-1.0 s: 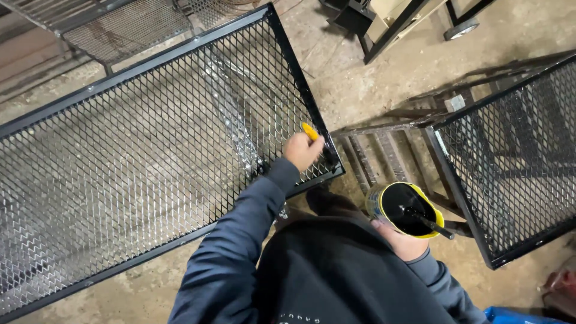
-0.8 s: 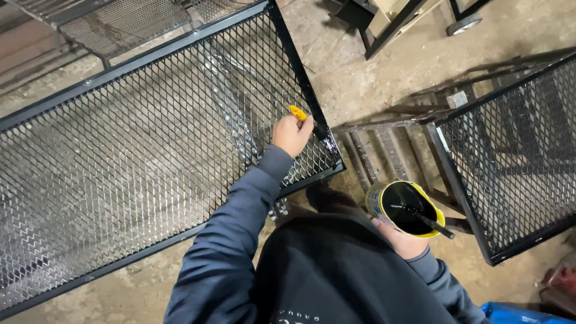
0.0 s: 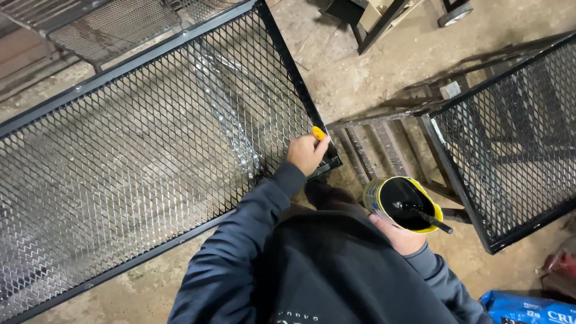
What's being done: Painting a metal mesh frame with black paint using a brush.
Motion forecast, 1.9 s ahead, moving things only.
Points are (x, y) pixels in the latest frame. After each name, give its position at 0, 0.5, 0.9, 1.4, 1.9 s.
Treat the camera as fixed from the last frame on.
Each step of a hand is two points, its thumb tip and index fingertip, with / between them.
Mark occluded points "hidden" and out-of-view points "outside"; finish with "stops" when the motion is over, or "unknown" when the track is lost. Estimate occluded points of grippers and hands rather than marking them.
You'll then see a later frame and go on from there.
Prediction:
yellow-handled paintbrush: (322, 139) (314, 142) (327, 177) (329, 172) (322, 159)
left hand: (329, 139)/(319, 149) (319, 140)/(315, 147) (329, 179)/(331, 163) (331, 180)/(333, 169) (327, 161)/(330, 156)

